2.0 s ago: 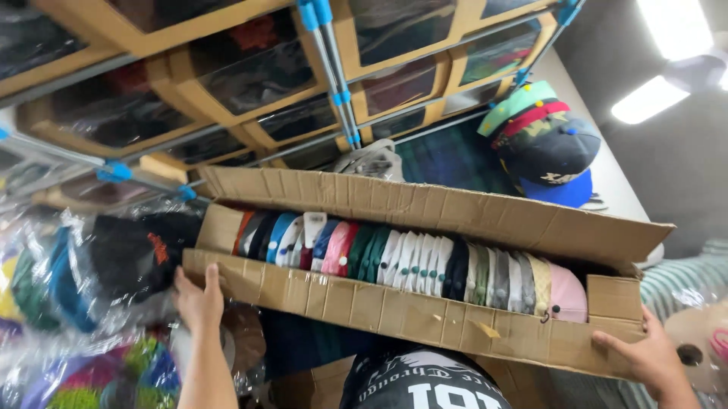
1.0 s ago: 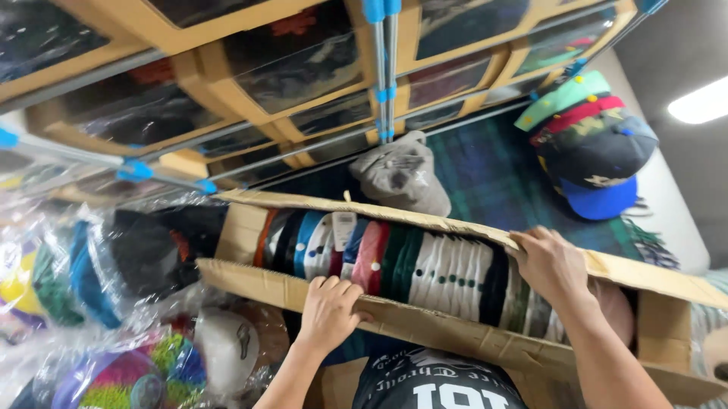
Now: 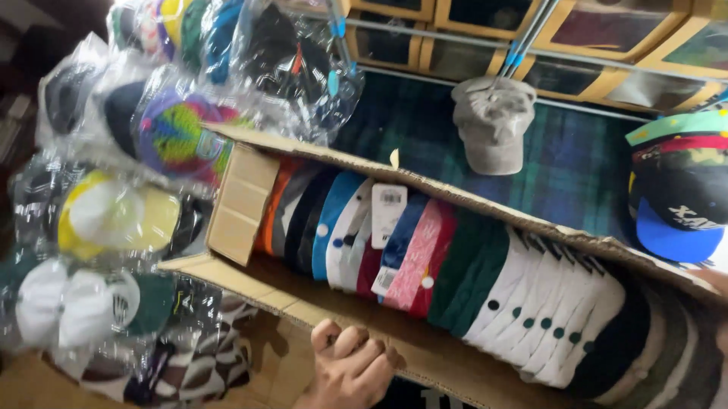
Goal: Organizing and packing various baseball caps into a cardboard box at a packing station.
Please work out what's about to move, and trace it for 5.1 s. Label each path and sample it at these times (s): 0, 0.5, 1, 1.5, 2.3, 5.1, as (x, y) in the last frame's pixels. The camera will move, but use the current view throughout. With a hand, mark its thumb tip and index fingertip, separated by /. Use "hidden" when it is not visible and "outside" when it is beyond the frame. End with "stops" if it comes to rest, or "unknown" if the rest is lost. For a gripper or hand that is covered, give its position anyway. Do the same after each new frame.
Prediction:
long cardboard box of caps: (472, 282) (434, 368) (391, 352) (389, 321) (391, 275) hidden
gray baseball cap: (494, 123) (494, 123) (494, 123) (494, 123) hidden (474, 141)
left hand: (392, 340)/(376, 368) outside (306, 396)/(301, 394) (330, 359)/(328, 350) (349, 280)/(351, 279) (348, 221)/(346, 214)
right hand: (689, 276)/(674, 264) (549, 364)/(524, 340) (426, 328)/(419, 325) (439, 299)/(431, 293) (410, 270)/(412, 271) (501, 176)/(501, 172)

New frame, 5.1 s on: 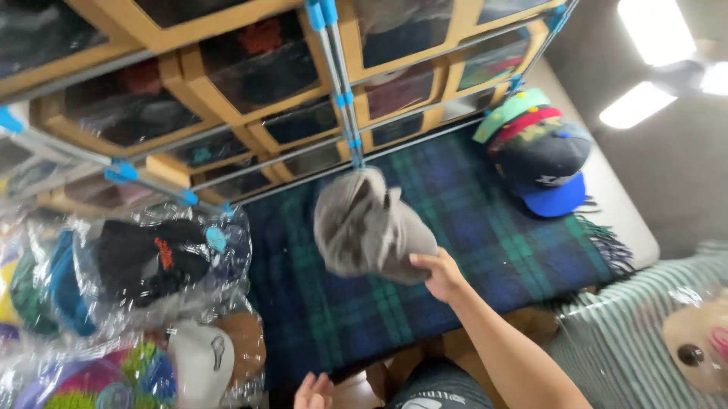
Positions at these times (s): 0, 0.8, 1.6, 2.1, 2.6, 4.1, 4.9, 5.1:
gray baseball cap: (371, 227) (465, 356) outside outside outside hidden hidden hidden
left hand: (306, 376)/(301, 363) (419, 351)/(443, 340) outside outside outside outside outside outside
right hand: (409, 260)/(407, 252) outside/(533, 375) outside outside outside outside/(531, 392) (367, 384)/(360, 358) (373, 365)/(364, 325)

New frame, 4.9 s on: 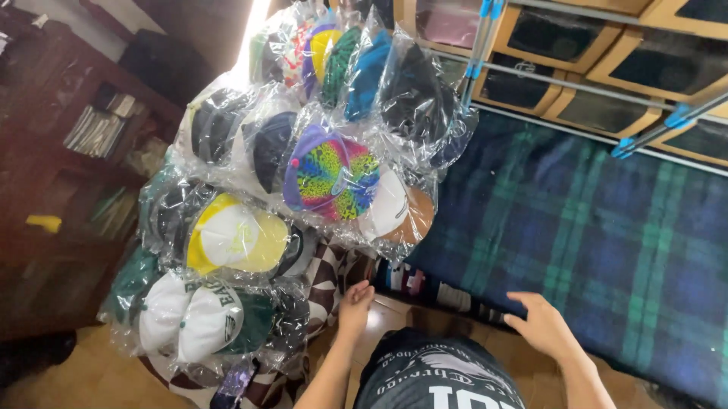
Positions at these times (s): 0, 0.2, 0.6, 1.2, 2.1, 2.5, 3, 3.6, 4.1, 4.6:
rainbow leopard-print cap in clear bag: (332, 176) (332, 176) (334, 176) (375, 197) (498, 203) (526, 200) (542, 197) (545, 201) (559, 195) (501, 202)
left hand: (371, 288)/(367, 280) (348, 260)/(335, 254) (338, 219)/(316, 226) (353, 239)/(356, 222) (414, 222)/(428, 218) (463, 244)/(457, 231) (487, 242)/(463, 222) (480, 236)/(458, 214) (512, 244)/(518, 221) (468, 197)/(470, 189)
right hand: (509, 316)/(510, 293) (509, 307)/(520, 273) (517, 317)/(521, 278) (474, 267)/(466, 240) (530, 252)/(534, 237) (555, 252)/(560, 238) (577, 256)/(580, 243) (618, 254)/(609, 220) (575, 247)/(609, 219) (637, 242)/(684, 243)

